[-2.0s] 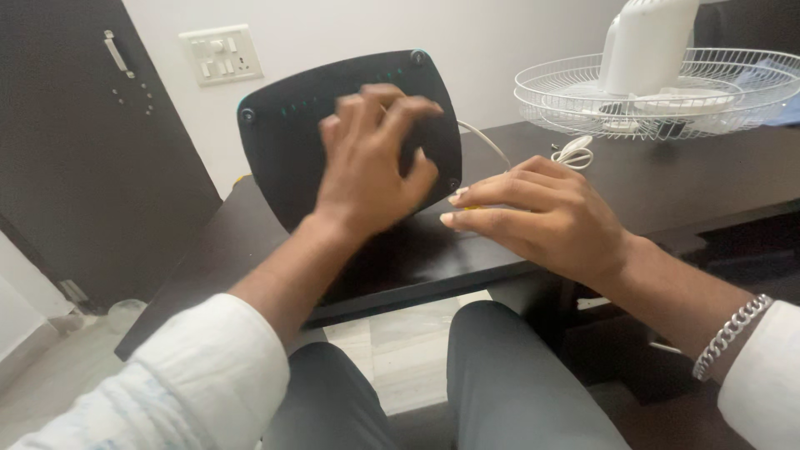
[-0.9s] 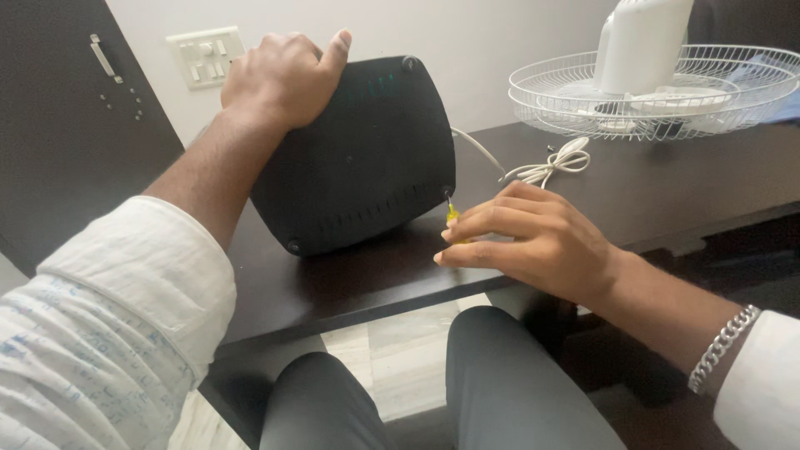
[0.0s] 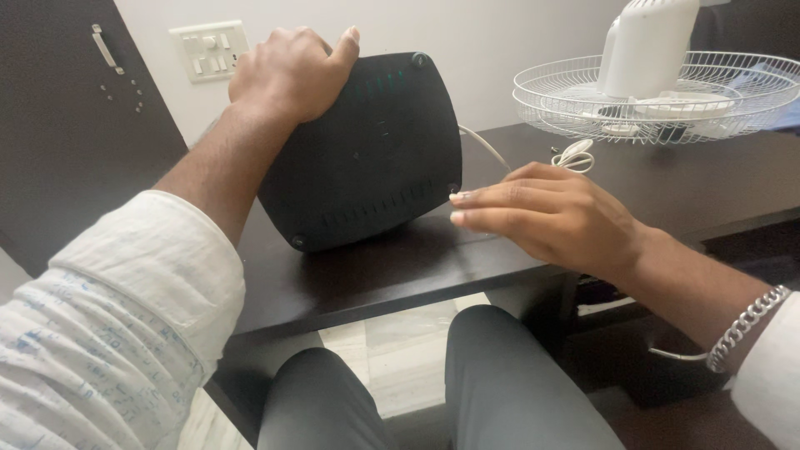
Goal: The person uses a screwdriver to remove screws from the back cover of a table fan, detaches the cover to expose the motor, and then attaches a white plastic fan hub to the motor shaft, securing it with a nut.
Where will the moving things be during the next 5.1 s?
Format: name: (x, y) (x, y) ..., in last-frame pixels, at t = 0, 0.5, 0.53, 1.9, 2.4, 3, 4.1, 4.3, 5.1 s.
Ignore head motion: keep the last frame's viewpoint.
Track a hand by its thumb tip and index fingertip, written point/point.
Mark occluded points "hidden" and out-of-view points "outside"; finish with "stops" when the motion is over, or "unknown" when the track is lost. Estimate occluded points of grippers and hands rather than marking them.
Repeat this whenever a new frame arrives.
yellow screwdriver: (468, 214) (470, 208) (470, 208) (494, 208) (492, 213) (492, 209) (468, 196) (466, 194) (467, 186)
left hand: (350, 39)/(328, 70) (348, 36)/(325, 72) (348, 35)/(324, 72) (349, 39)/(320, 77) (350, 41)/(319, 78) (352, 44)/(322, 82) (355, 39)/(325, 80) (361, 40)/(327, 80) (389, 60)/(326, 84)
right hand: (481, 224)/(463, 220) (464, 240)/(477, 224) (465, 240)/(477, 221) (497, 216)/(486, 201) (493, 222)/(483, 205) (494, 218)/(485, 202) (479, 197)/(477, 206) (474, 196)/(481, 209) (473, 199)/(471, 207)

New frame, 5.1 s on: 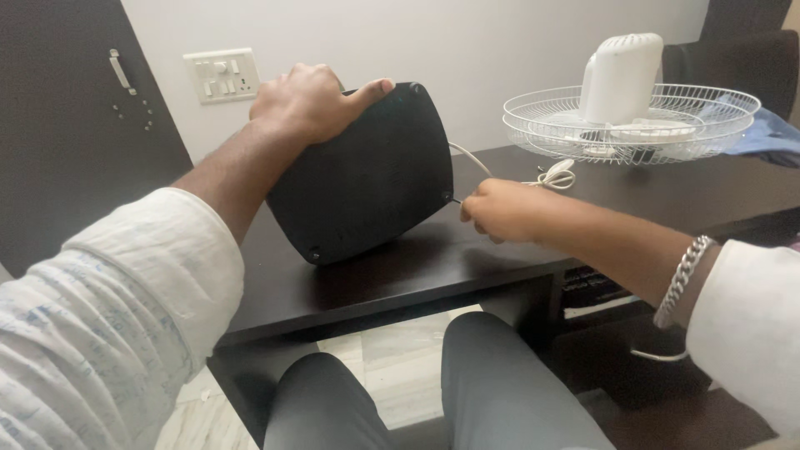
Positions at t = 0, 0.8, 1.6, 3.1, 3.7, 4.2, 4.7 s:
turquoise table fan body with motor: (361, 174) (355, 173) (291, 187) (332, 180) (280, 171) (269, 190) (290, 170)
yellow screwdriver: (462, 205) (536, 178) (613, 211) hidden hidden hidden hidden
bundled white power cord: (552, 177) (552, 177) (552, 177) (462, 204) (457, 227) (443, 232) (414, 224)
left hand: (390, 90)/(330, 109) (381, 95)/(324, 113) (294, 120)/(268, 117) (259, 214)/(251, 170) (144, 140)/(222, 167) (132, 127)/(158, 148) (131, 55)/(153, 68)
right hand: (468, 218)/(466, 225) (537, 173)/(517, 194) (583, 200)/(609, 192) (466, 213)/(469, 198) (436, 194)/(429, 187) (454, 239)/(464, 218) (439, 167)/(467, 155)

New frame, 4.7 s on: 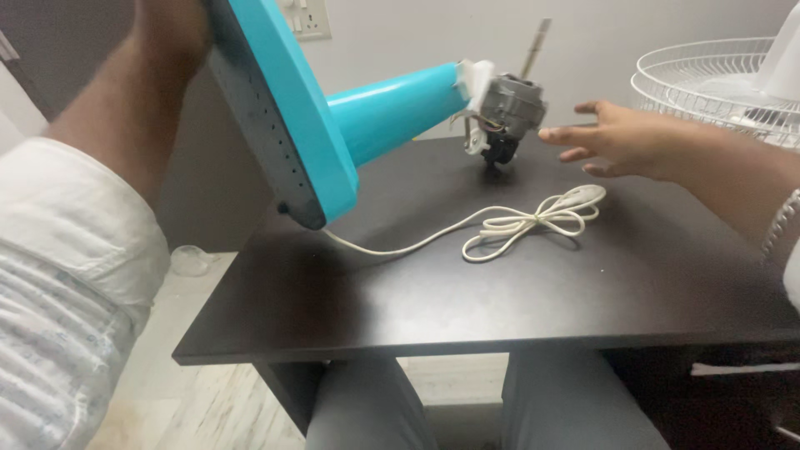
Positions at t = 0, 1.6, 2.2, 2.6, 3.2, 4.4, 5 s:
turquoise table fan body with motor: (362, 122) (393, 167) (375, 156) (365, 160) (368, 162) (377, 166) (376, 163)
left hand: outside (349, 11)/outside (477, 193)/(475, 128) (484, 196)/(487, 147) (494, 200)/(480, 152) (489, 198)/(518, 158) (473, 183)/(497, 135)
right hand: (544, 132)/(579, 116) (573, 174)/(583, 89) (577, 161)/(600, 69) (569, 167)/(612, 86) (578, 158)/(615, 103) (583, 156)/(614, 105) (584, 153)/(616, 103)

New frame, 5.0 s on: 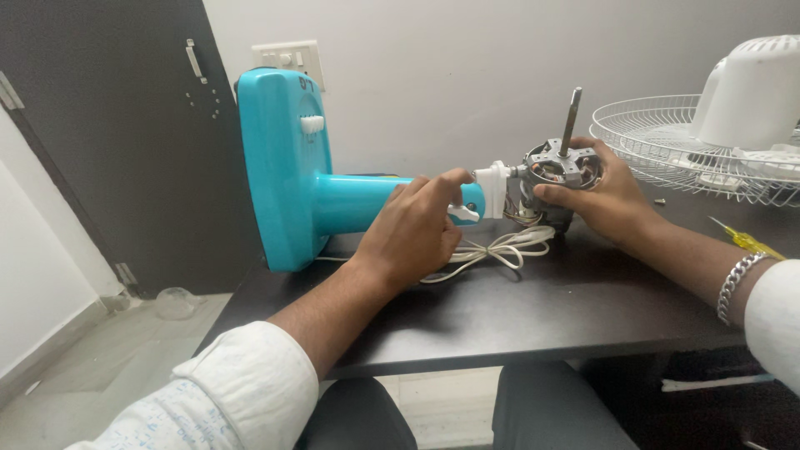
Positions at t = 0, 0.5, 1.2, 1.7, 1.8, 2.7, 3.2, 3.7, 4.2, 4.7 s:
left hand: (444, 220)/(462, 179) (473, 218)/(460, 172) (464, 222)/(452, 176) (451, 223)/(461, 181) (446, 221)/(465, 181) (462, 239)/(482, 199) (450, 228)/(464, 180) (463, 227)/(459, 201) (473, 225)/(469, 188) (469, 228)/(461, 177)

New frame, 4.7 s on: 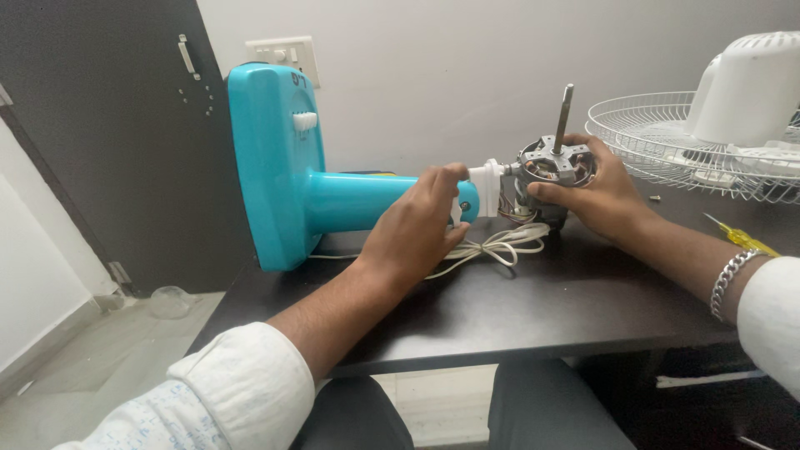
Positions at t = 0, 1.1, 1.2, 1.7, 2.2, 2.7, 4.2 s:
bundled white power cord: (486, 247) (486, 247) (486, 247) (486, 247) (486, 247) (519, 245) hidden
left hand: (465, 225)/(457, 175) (448, 219)/(470, 208) (451, 222)/(470, 209) (453, 217)/(474, 220) (445, 209)/(463, 225) (520, 269)/(541, 238) (289, 223)/(247, 178)
right hand: (535, 189)/(561, 144) (535, 192)/(562, 146) (535, 190)/(562, 145) (536, 194)/(566, 146) (530, 194)/(564, 141) (526, 196)/(555, 144) (539, 221)/(549, 141)

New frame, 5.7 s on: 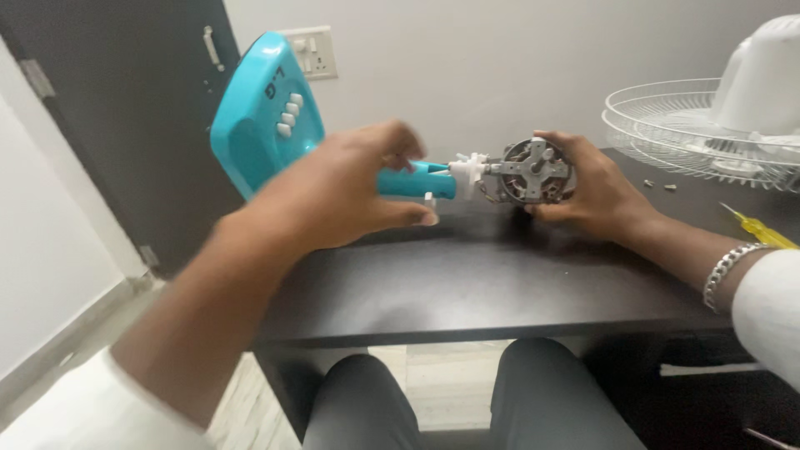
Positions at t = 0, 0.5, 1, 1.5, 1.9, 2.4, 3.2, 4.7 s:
turquoise table fan body with motor: (381, 179) (336, 174) (333, 173) stops
round white slotted plastic motor cover: hidden (767, 142) (767, 142) (767, 142) (767, 142) (790, 140) (590, 69) (557, 122)
left hand: (428, 224)/(404, 161) (506, 223)/(512, 134) (503, 212)/(506, 139) (511, 212)/(498, 134) (511, 212)/(503, 134) (506, 213)/(499, 135) stops
right hand: (529, 214)/(536, 135) (521, 216)/(537, 137) (519, 217)/(537, 129) (561, 156)/(570, 144) (744, 115)/(773, 108) (771, 133)/(787, 125) (632, 72)/(631, 59) (571, 144)/(565, 80)

